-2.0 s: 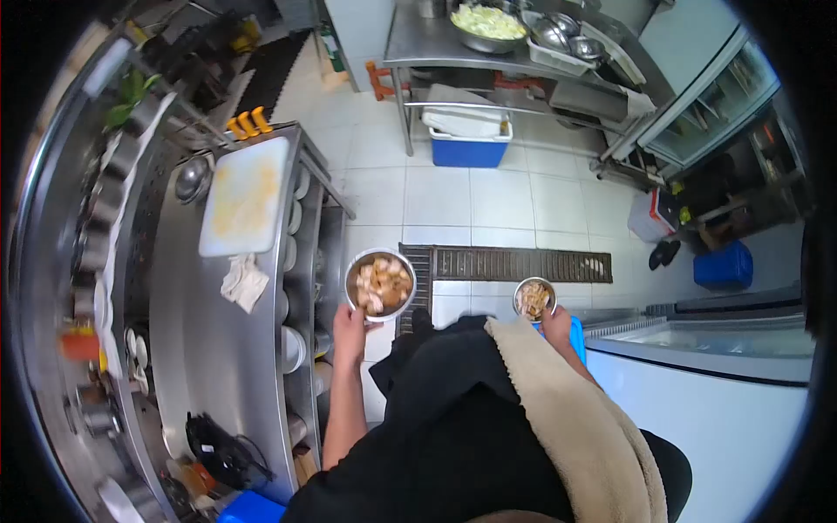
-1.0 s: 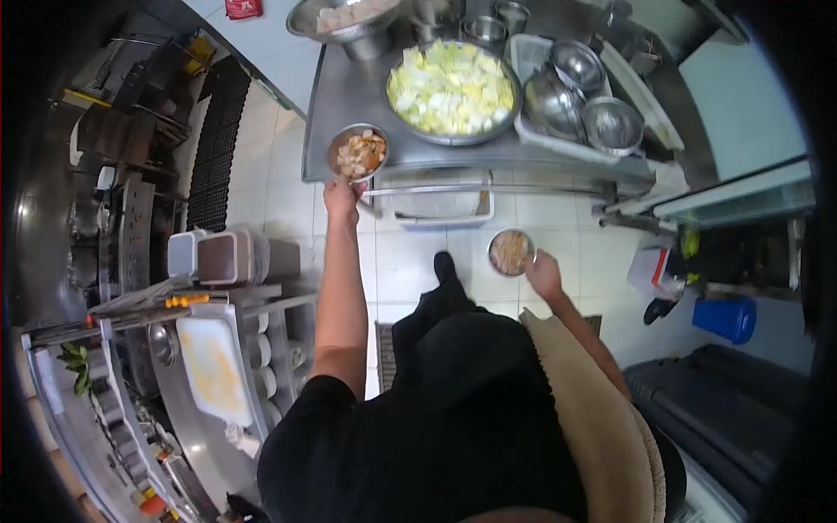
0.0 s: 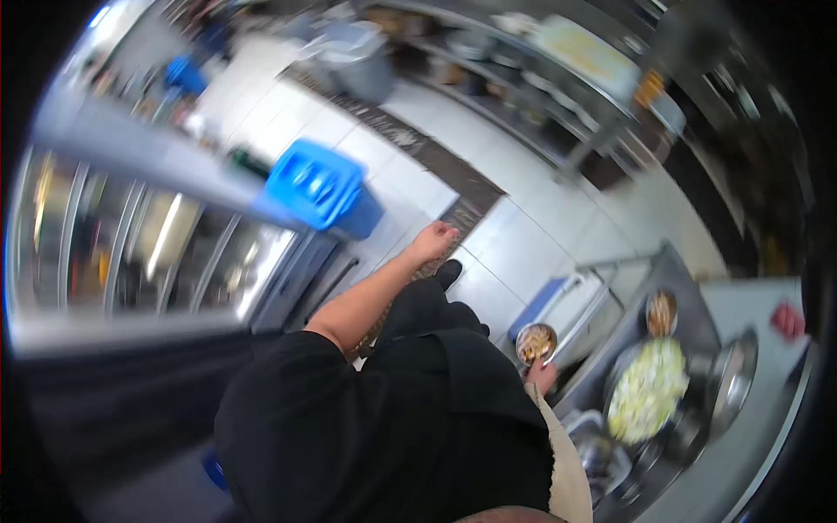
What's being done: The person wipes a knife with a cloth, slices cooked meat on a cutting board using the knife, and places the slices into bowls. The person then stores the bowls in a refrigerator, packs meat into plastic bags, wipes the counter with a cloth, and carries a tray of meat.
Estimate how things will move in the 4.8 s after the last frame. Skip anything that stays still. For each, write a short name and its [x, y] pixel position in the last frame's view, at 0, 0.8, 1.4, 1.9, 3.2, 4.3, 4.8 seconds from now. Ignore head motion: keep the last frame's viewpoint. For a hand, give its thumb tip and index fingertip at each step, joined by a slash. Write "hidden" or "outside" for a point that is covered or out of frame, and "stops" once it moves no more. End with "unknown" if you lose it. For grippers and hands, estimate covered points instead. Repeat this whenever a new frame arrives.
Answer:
deep steel pot of sliced meat: [536, 344] [330, 291] [333, 329] [376, 369] [335, 412] [87, 270] [96, 261]
glass refrigerator door: [144, 238] [144, 238] [134, 308] [112, 353] [137, 262] stops
small orange cup: hidden hidden [83, 320] [83, 320] [93, 285] [94, 303] [93, 307]
left hand: [458, 231]/[450, 234] [88, 368]/[87, 378] [76, 356]/[82, 356] [105, 427]/[108, 435] [93, 298]/[83, 299] [98, 314]/[85, 313] [101, 304]/[83, 304]
right hand: [541, 359]/[541, 363] [339, 293]/[348, 299] [345, 335]/[353, 342] [388, 375]/[394, 383] [336, 417]/[358, 421] [79, 279]/[88, 278] [87, 264]/[94, 266]

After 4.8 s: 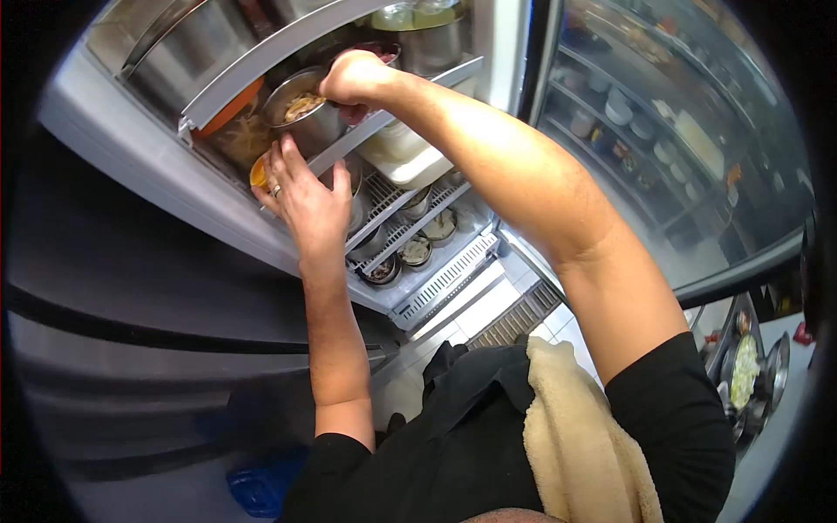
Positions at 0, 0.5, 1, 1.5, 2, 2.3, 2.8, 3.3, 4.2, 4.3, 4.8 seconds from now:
deep steel pot of sliced meat: [305, 111] [306, 110] [322, 95] [322, 95] hidden hidden hidden hidden hidden hidden hidden
glass refrigerator door: [667, 144] [667, 144] [667, 144] [701, 170] [696, 254] [522, 205] [402, 222] [381, 145] [455, 190] [455, 190] hidden
left hand: [338, 162]/[287, 137] [336, 162]/[287, 140] [461, 307]/[443, 273] [583, 319]/[587, 282] [606, 379]/[593, 349] [542, 369]/[517, 366] [420, 340]/[406, 344] [362, 296]/[356, 299] [541, 169]/[520, 172] [529, 156]/[511, 160] [484, 120]/[483, 128]
right hand: [324, 92]/[338, 105] [324, 106]/[339, 123] [523, 286]/[527, 291] [681, 320]/[687, 289] [657, 369]/[644, 356] [647, 332]/[637, 323] [638, 267]/[630, 264] [644, 266]/[643, 270] [602, 124]/[601, 127] [591, 119]/[590, 123] [546, 97]/[546, 100]

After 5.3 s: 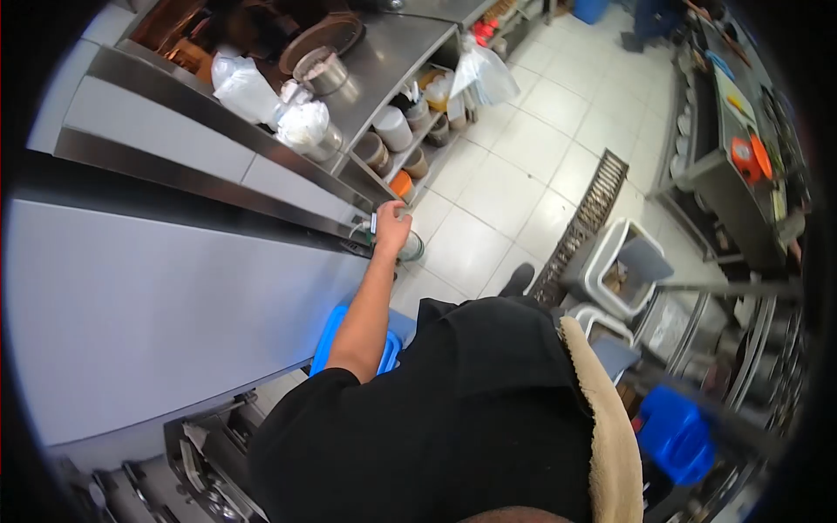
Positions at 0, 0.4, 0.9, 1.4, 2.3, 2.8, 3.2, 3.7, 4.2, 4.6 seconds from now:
clear plastic bag: hidden [247, 64] [239, 71] [228, 56] [227, 55] [212, 29] [223, 48] [219, 42] outside [628, 162]
left hand: [407, 217]/[403, 206] [274, 72]/[253, 75] [223, 59]/[212, 70] [201, 44]/[201, 54] [192, 48]/[191, 44] [177, 10]/[173, 15] [220, 35]/[208, 44] [214, 23]/[206, 20] outside [630, 153]/[629, 163]
right hand: [555, 322]/[554, 323] [618, 235]/[614, 238] [583, 244]/[583, 248] [579, 229]/[578, 229] [605, 200]/[607, 205] [610, 188]/[613, 193] [591, 162]/[596, 166] [585, 166]/[590, 170] [583, 204]/[586, 209] [590, 166]/[602, 163]

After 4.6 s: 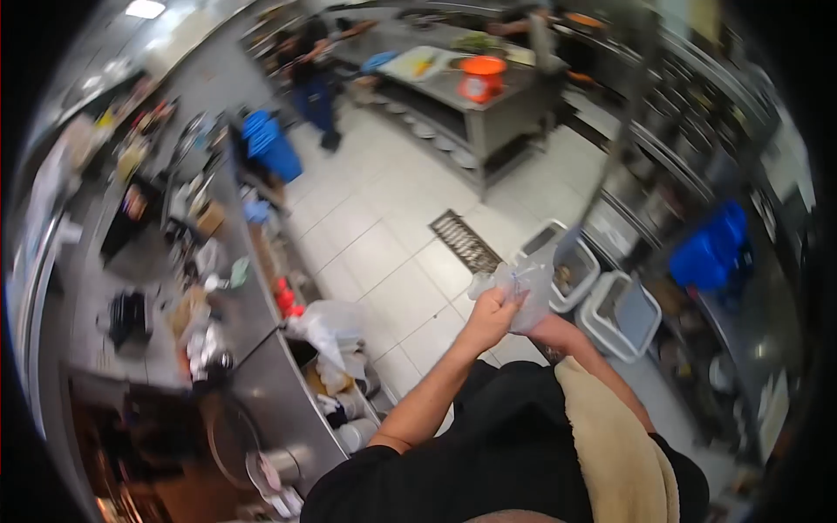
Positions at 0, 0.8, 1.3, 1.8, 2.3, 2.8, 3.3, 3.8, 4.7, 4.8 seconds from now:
clear plastic bag: [518, 288] [714, 409] [730, 463] outside hidden hidden hidden hidden hidden hidden
left hand: [521, 293]/[524, 293] [703, 410]/[702, 410] [745, 441]/[744, 440] [723, 518]/[723, 516] unknown
right hand: [509, 326]/[503, 305] [715, 429]/[713, 418] [723, 487]/[721, 488] outside unknown

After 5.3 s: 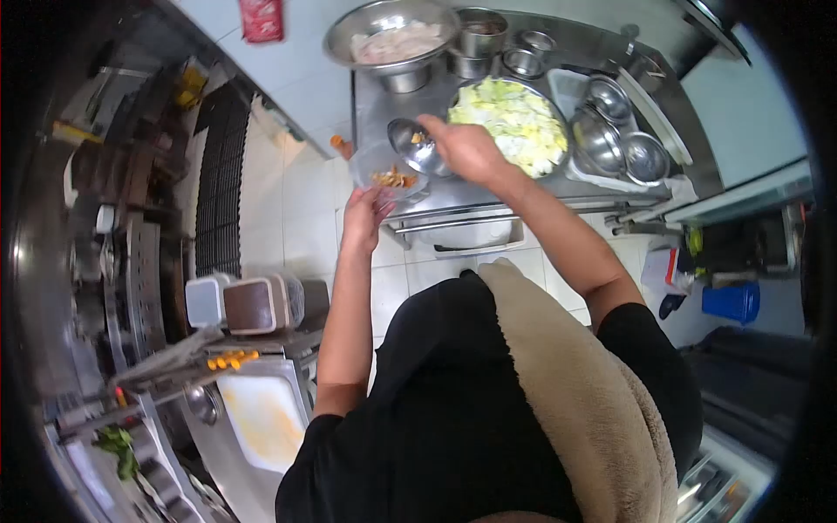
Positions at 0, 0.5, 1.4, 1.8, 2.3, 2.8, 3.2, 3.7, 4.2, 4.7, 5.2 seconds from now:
shallow steel bowl: [416, 145] [399, 165] [415, 157] [587, 88] [645, 155] [645, 141] hidden hidden hidden hidden hidden
clear plastic bag: [388, 177] [391, 193] [390, 175] [389, 183] [376, 179] [390, 186] [393, 271] [439, 460] outside outside outside
left hand: [376, 187]/[380, 183] [412, 168]/[403, 174] [407, 176]/[398, 173] [363, 176]/[353, 178] [345, 145]/[354, 134] [352, 157]/[353, 147] [369, 304]/[304, 293] [434, 422]/[415, 429] outside outside outside
right hand: [439, 142]/[422, 121] [412, 174]/[403, 157] [432, 159]/[422, 141] [607, 102]/[622, 91] [636, 144]/[633, 149] [487, 160]/[483, 116] [368, 258]/[359, 255] [442, 508]/[439, 502] outside outside/[561, 522] outside

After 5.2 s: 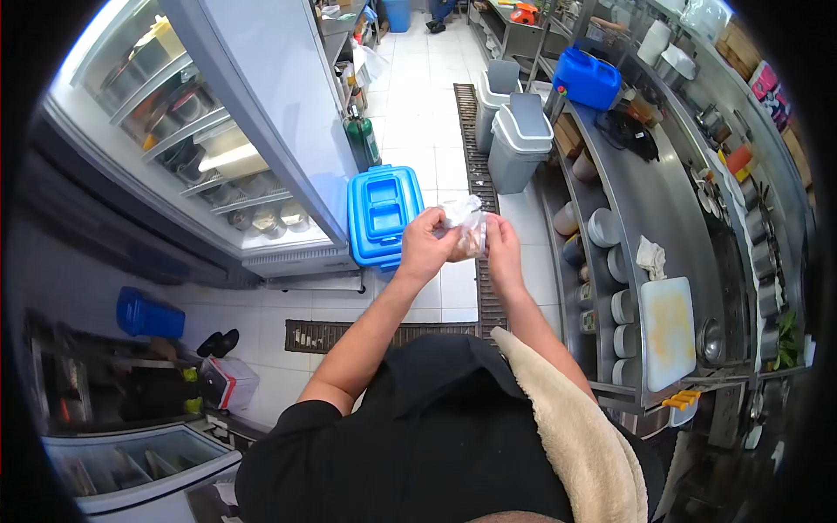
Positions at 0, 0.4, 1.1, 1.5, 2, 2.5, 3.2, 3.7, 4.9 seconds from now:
clear plastic bag: [463, 229] [473, 224] [353, 260] [271, 329] [215, 303] [203, 248] [110, 211] [34, 209] hidden
dark gray freezer door: [124, 222] [124, 222] [124, 222] [124, 222] [124, 222] [124, 222] [84, 218] [56, 263] [64, 243]
left hand: [457, 230]/[448, 227] [469, 234]/[464, 230] [348, 272]/[350, 257] [261, 324]/[261, 324] [193, 295]/[195, 300] [86, 229]/[79, 233] [57, 248]/[64, 253] [52, 300]/[57, 292] [52, 296]/[57, 290]
right hand: [489, 219]/[481, 215] [470, 240]/[480, 214] [359, 265]/[353, 260] [271, 327]/[270, 317] [219, 311]/[215, 308] [199, 247]/[198, 243] [105, 219]/[114, 203] unknown

